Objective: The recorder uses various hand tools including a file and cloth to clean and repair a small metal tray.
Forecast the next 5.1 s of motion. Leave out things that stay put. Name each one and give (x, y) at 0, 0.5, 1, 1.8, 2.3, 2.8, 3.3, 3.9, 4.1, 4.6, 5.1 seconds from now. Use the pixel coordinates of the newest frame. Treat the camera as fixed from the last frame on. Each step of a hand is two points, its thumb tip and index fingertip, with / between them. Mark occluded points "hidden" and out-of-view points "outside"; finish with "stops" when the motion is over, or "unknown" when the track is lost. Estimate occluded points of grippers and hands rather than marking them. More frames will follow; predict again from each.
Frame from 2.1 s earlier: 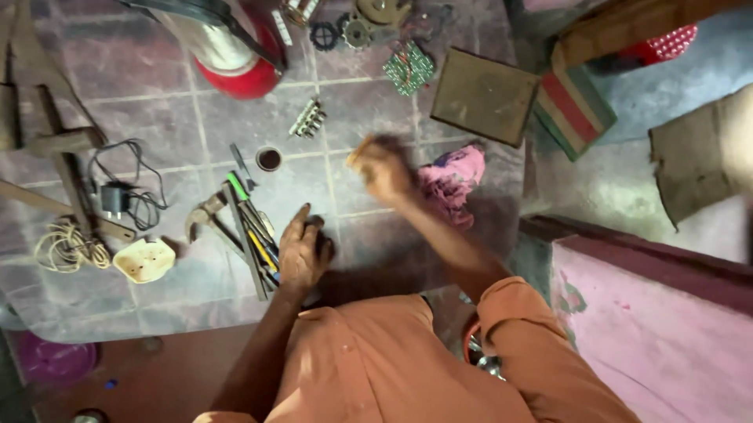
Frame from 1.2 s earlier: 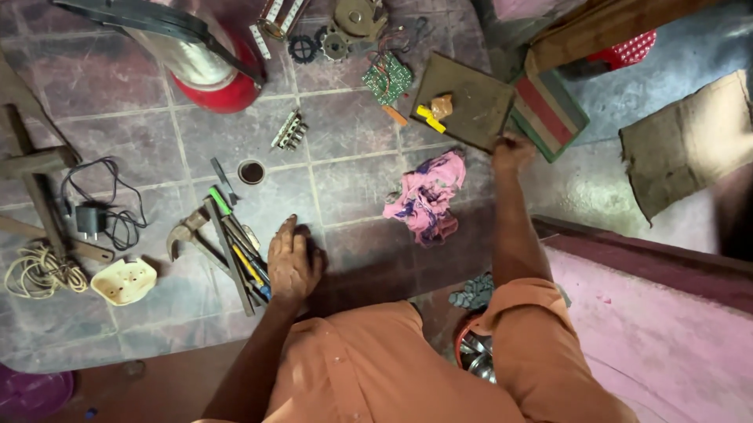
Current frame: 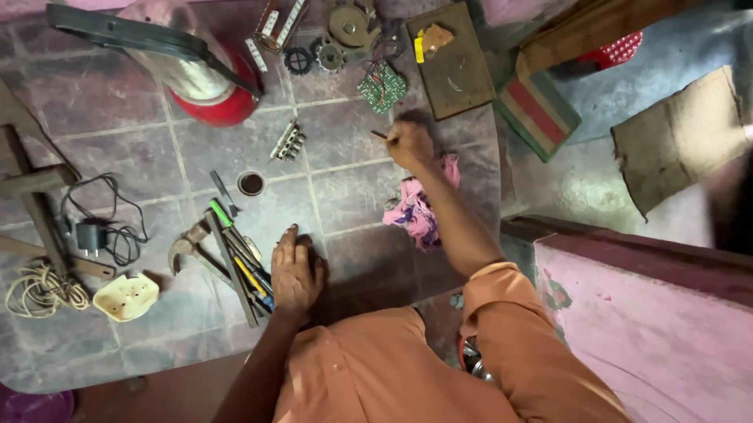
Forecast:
brown rectangular metal tray: (451, 60) (448, 64) (458, 102) (354, 200) (362, 197) (360, 196) (357, 211) (357, 209) (353, 211) (358, 210) (353, 223)
pink cloth rag: (416, 211) (416, 211) (416, 211) (487, 147) outside (438, 83) (434, 151) (441, 130) (483, 88) (456, 171) (484, 185)
small orange strip: (382, 136) (341, 226) stops
left hand: (317, 261)/(305, 242) (322, 255)/(311, 235) (383, 196)/(373, 180) (332, 236)/(334, 224) (338, 239)/(336, 226) (337, 237)/(338, 228) (337, 243)/(338, 232) (335, 244)/(336, 238) (333, 244)/(333, 239) (336, 244)/(337, 237) (327, 253)/(328, 246)
right hand: (390, 132)/(394, 132) (485, 96)/(503, 98) (488, 158)/(489, 157) (488, 158)/(492, 150) (453, 26)/(455, 14) (418, 132)/(417, 111) (436, 137)/(431, 126) (435, 145)/(436, 127) (470, 112)/(469, 87) (437, 200)/(429, 177) (460, 197)/(462, 179)

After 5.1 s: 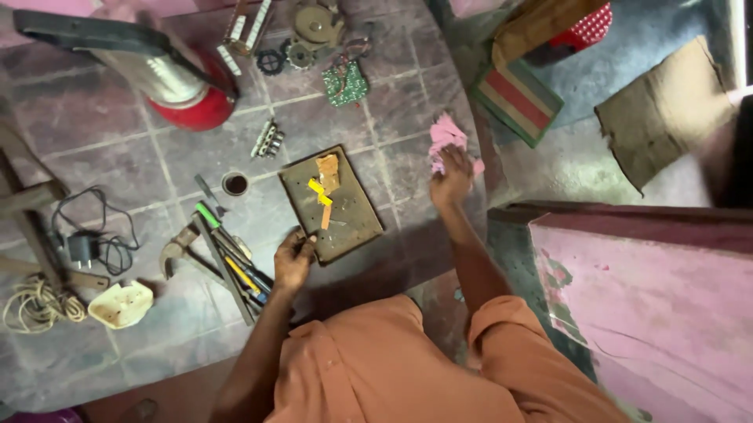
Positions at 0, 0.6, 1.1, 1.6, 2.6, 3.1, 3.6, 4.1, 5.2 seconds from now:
brown rectangular metal tray: (332, 204) (320, 210) (319, 210) (321, 213) (326, 211) (338, 207) (548, 175) (514, 190) (500, 155)
pink cloth rag: (449, 143) (405, 156) (407, 134) (411, 139) (280, 271) (276, 273) (349, 213) (509, 167) (527, 187)
left hand: (312, 240)/(312, 234) (300, 247)/(299, 241) (300, 250)/(299, 240) (304, 252)/(299, 241) (293, 275)/(268, 249) (281, 278)/(274, 265) (362, 223)/(350, 199) (515, 169)/(514, 165) (496, 171)/(492, 156)
right hand: (437, 169)/(435, 151) (403, 181)/(400, 163) (400, 142)/(395, 117) (414, 163)/(407, 147) (366, 213)/(375, 199) (388, 217)/(384, 205) (575, 194)/(575, 191) (545, 183)/(545, 173) (537, 172)/(532, 162)

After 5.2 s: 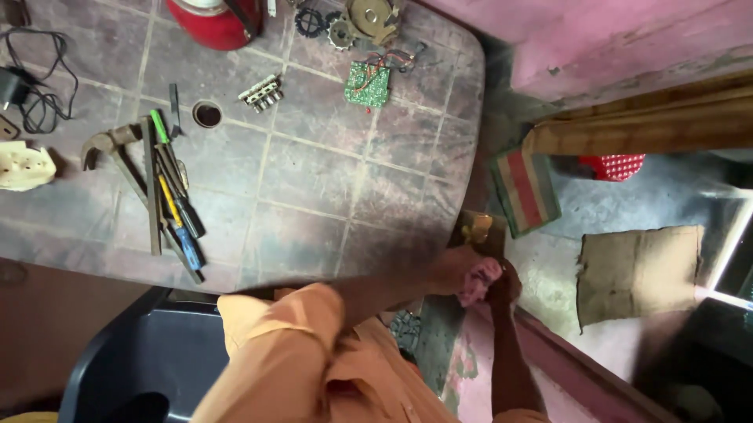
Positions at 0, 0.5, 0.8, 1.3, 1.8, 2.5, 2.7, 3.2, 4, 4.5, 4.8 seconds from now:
brown rectangular metal tray: (480, 237) (450, 197) (346, 160) (345, 155) (345, 155) (345, 155) (346, 169) (347, 175) (430, 117) stops
pink cloth rag: (479, 281) (277, 202) (213, 212) (214, 204) (285, 206) (279, 219) (255, 225) (274, 232) (279, 219) (225, 201) (201, 201)
left hand: (460, 249)/(466, 233) (245, 193)/(259, 183) (170, 191)/(183, 186) (205, 189)/(208, 182) (225, 230)/(221, 170) (270, 199)/(279, 189) (246, 216)/(258, 210) (260, 227)/(267, 224) (266, 215)/(269, 207) (202, 206)/(177, 179) (104, 194)/(105, 193)
right hand: (502, 273)/(503, 260) (466, 224)/(469, 208) (365, 186)/(367, 173) (240, 214)/(261, 191) (316, 192)/(321, 180) (304, 220)/(311, 199) (349, 202)/(364, 195) (368, 199)/(374, 190) (369, 191)/(390, 164) (226, 214)/(245, 174) (185, 152)/(201, 114)

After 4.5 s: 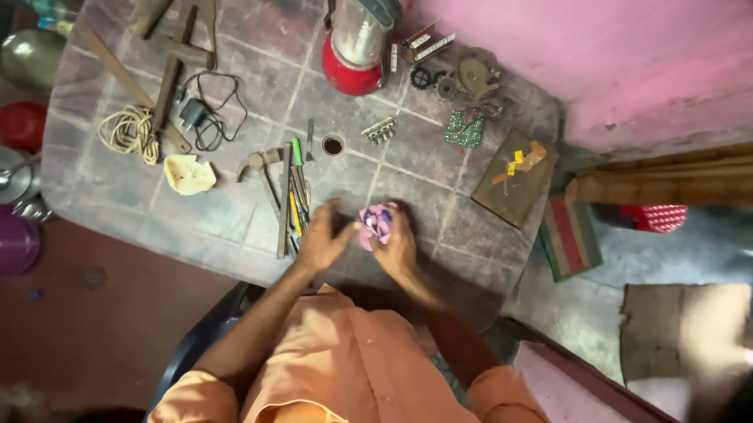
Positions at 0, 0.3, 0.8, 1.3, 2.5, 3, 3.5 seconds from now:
pink cloth rag: (375, 224) (355, 221) (356, 193) (377, 172) (367, 201) (367, 201) (321, 211)
left hand: (358, 226)/(337, 200) (274, 202)/(271, 201) (234, 176)/(243, 194) stops
right hand: (373, 236)/(392, 205) (349, 179)/(368, 150) (362, 210)/(366, 189) (388, 189)/(383, 172) (339, 162)/(342, 155) (284, 195)/(312, 159) (314, 215)/(332, 199)

